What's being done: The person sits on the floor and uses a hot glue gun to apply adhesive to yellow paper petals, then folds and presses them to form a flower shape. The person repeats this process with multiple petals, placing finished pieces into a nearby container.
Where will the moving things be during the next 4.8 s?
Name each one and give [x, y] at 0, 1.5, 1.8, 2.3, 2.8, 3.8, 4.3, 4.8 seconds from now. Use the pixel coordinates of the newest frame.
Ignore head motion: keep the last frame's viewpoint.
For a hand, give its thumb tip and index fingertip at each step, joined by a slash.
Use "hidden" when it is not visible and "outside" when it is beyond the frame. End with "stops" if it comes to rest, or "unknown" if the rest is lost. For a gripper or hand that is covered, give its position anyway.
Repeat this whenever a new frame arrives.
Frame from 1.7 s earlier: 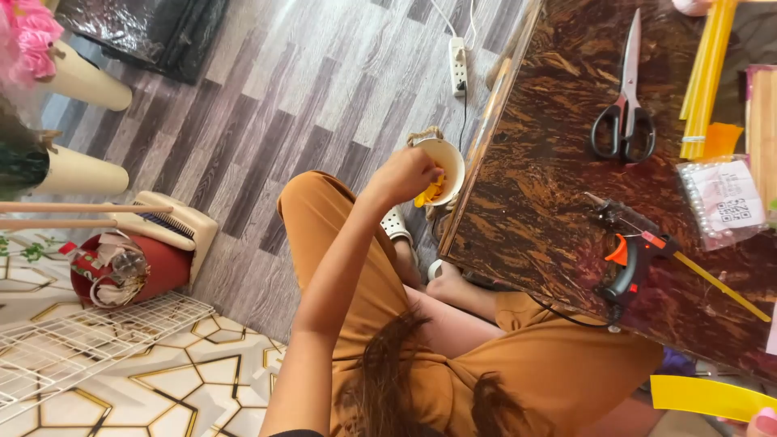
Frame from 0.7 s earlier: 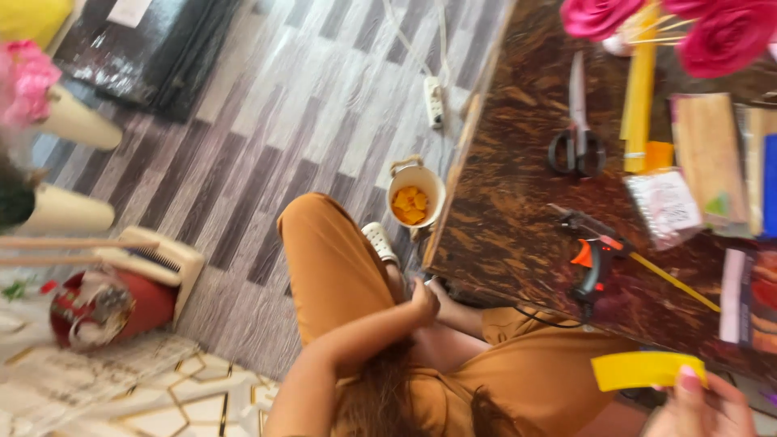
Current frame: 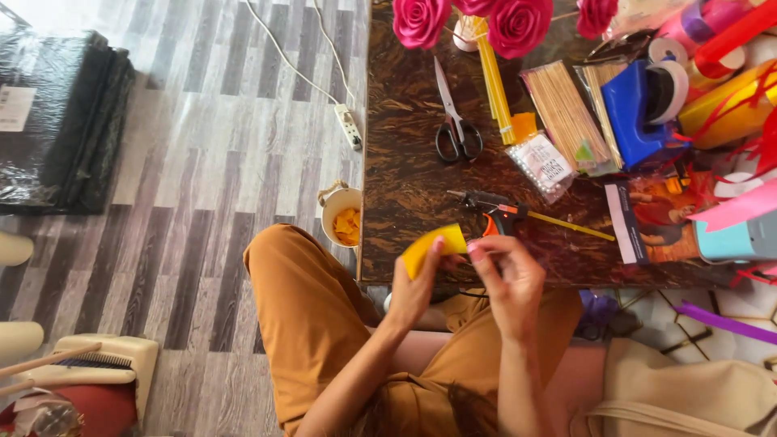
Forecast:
yellow ribbon strip petal: [435, 245] [440, 234] [440, 238] [441, 238] [446, 241] [442, 246] [452, 251] [441, 261]
black and orange hot glue gun: [495, 209] [556, 241] [552, 240] [545, 239] [544, 239] [502, 212] [508, 212] [508, 212]
left hand: [439, 240]/[456, 246] [454, 235]/[451, 245] [453, 238]/[448, 251] [452, 241]/[444, 253] [456, 244]/[448, 254] [452, 240]/[463, 258] [466, 247]/[475, 255] [489, 259]/[469, 252]
right hand: [472, 247]/[480, 242] [540, 253]/[557, 269] [533, 249]/[553, 267] [527, 254]/[553, 253] [528, 255]/[562, 239] [488, 232]/[526, 224] [484, 262]/[495, 244] [483, 263]/[490, 257]

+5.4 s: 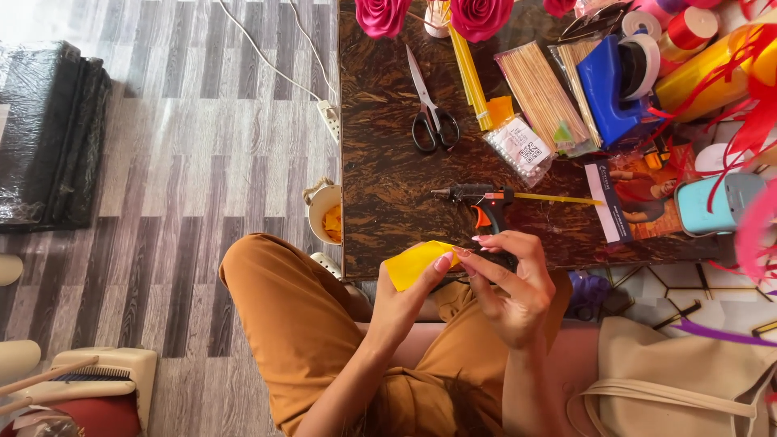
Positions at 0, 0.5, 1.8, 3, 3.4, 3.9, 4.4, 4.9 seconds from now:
yellow ribbon strip petal: [420, 261] [426, 265] [423, 262] [384, 234] [383, 239] [384, 243] stops
black and orange hot glue gun: [483, 198] [483, 198] [483, 198] [502, 224] [485, 225] [484, 227] stops
left hand: [466, 251]/[440, 242] [458, 262]/[454, 255] [460, 265]/[446, 263] [402, 231]/[407, 234] [399, 234]/[402, 235] stops
right hand: [466, 259]/[461, 253] [489, 263]/[483, 250] [471, 258]/[477, 261] [486, 241]/[502, 237] [480, 243]/[503, 231] [477, 242]/[503, 229] [480, 245]/[506, 231] [481, 248]/[508, 239]

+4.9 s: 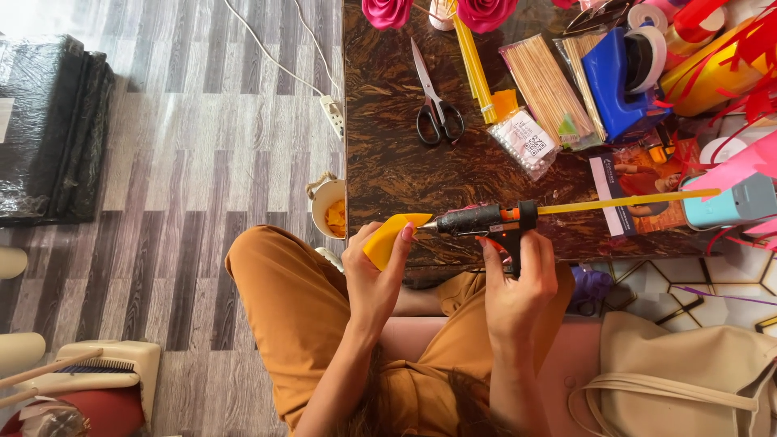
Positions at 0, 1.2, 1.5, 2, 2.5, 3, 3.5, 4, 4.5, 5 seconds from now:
yellow ribbon strip petal: [392, 237] [425, 240] [449, 238] [464, 226] [462, 232] [464, 245] [462, 244] [458, 241] [449, 251] [456, 247]
black and orange hot glue gun: [493, 222] [496, 204] stops
left hand: [409, 228]/[411, 230] [466, 239]/[439, 236] [471, 251]/[462, 244] [465, 252]/[472, 262] [464, 279]/[477, 274] [462, 281]/[473, 285] [462, 281]/[475, 279] [461, 285]/[477, 276] [462, 291]/[471, 285] [456, 275]/[461, 278]
right hand: [486, 240]/[513, 231] [502, 221]/[529, 206] [480, 274]/[493, 255] [482, 273]/[490, 269] [477, 281]/[480, 278] [485, 283]/[482, 275] [483, 279]/[484, 271] [486, 277]/[488, 270] [480, 293]/[484, 287] [471, 269]/[487, 241]

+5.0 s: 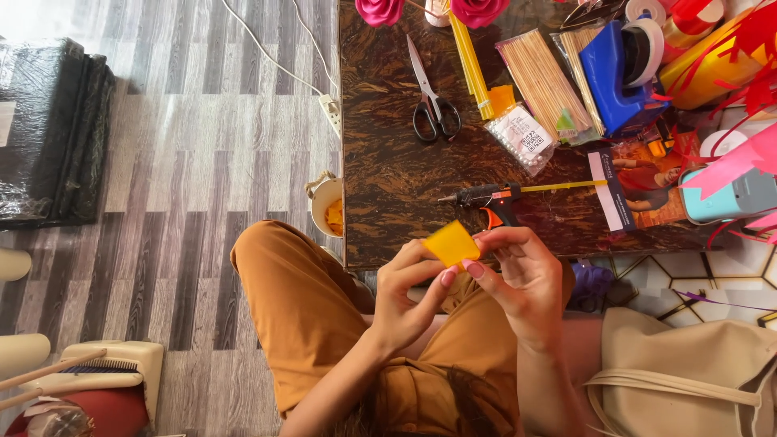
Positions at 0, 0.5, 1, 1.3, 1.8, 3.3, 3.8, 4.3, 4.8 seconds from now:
yellow ribbon strip petal: [452, 245] [443, 227] [425, 218] [415, 219] [420, 233] [420, 238] [421, 238] [425, 240] [427, 236]
black and orange hot glue gun: [492, 198] [492, 198] [492, 198] [490, 201] [524, 217] [507, 219] [508, 221] [511, 213] [490, 196]
left hand: [451, 274]/[457, 277] [451, 256]/[459, 263] [418, 220]/[425, 233] [407, 217]/[413, 214] [415, 224]/[420, 228] [417, 232]/[416, 234] [420, 232]/[419, 234] [421, 233]/[421, 236] [413, 225]/[428, 230]
right hand: [467, 268]/[483, 239] [462, 248]/[476, 227] [485, 224]/[500, 214] [477, 224]/[520, 215] [499, 234]/[510, 229] [493, 232]/[514, 250] [493, 233]/[514, 250] [493, 227]/[517, 238] [481, 213]/[513, 202]

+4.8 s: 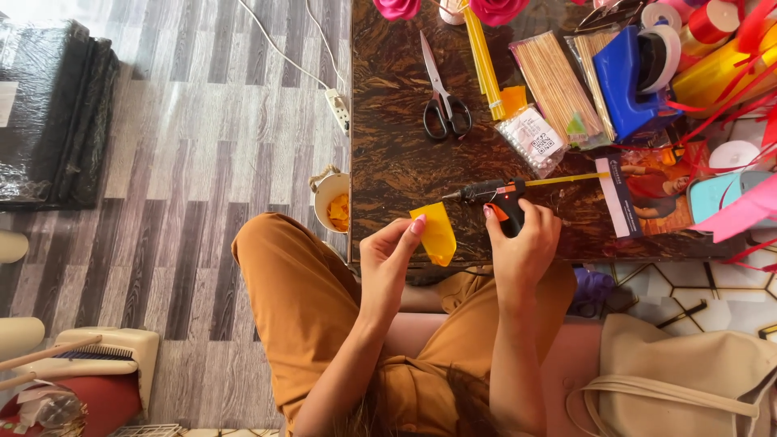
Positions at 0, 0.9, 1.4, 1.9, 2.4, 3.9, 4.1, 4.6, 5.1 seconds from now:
yellow ribbon strip petal: [436, 233] [453, 250] [449, 256] [446, 260] [443, 260] [456, 254] [459, 249] [462, 256] [428, 227]
left hand: [423, 221]/[437, 227] [451, 237]/[459, 239] [437, 237]/[454, 248] [439, 236]/[453, 246] [443, 237]/[453, 244] [447, 236]/[458, 247] [463, 247]/[464, 251] [464, 252]/[466, 247] [424, 226]/[429, 221]
right hand: [488, 213]/[520, 203] [457, 242]/[468, 233] [459, 246]/[458, 242] [458, 250]/[448, 247] [459, 261]/[448, 256] [463, 260]/[466, 233] [467, 261]/[472, 237] [468, 234]/[469, 233] [482, 219]/[527, 210]

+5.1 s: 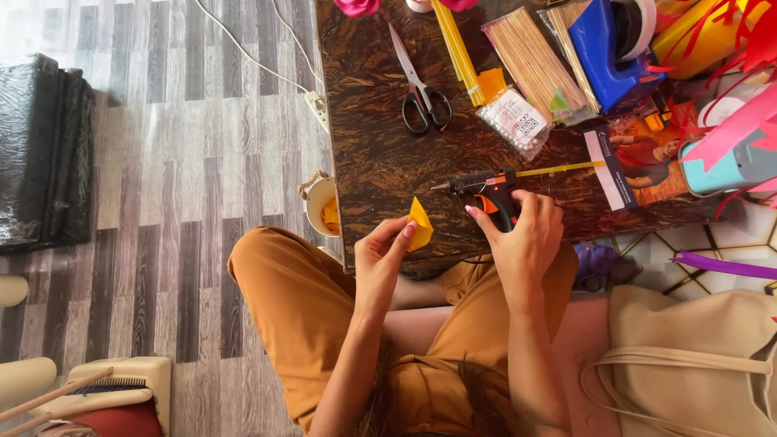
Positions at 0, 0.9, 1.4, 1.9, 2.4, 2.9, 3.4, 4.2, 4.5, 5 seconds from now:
yellow ribbon strip petal: [419, 225] [410, 221] [415, 224] [416, 223] [414, 222] [424, 230] [429, 230] [444, 237] [447, 249] [446, 256]
black and orange hot glue gun: [487, 188] [497, 212] [485, 214] [487, 214] [485, 219] [503, 210] [493, 184] [483, 185] stops
left hand: [414, 225]/[419, 218] [407, 227]/[407, 218] [408, 233]/[408, 222] [410, 233]/[411, 224] [408, 235]/[410, 224] [418, 237]/[420, 228] [426, 239]/[423, 225] [444, 247]/[437, 227] [435, 244]/[443, 239] [436, 251]/[441, 246]
right hand: [473, 210]/[518, 195] [487, 228]/[506, 233] [484, 233]/[502, 234] [484, 233]/[504, 232] [483, 235]/[508, 235] [480, 229]/[513, 219] [478, 203]/[513, 192] [445, 236]/[448, 216] [450, 245]/[450, 225] [448, 261]/[445, 232]

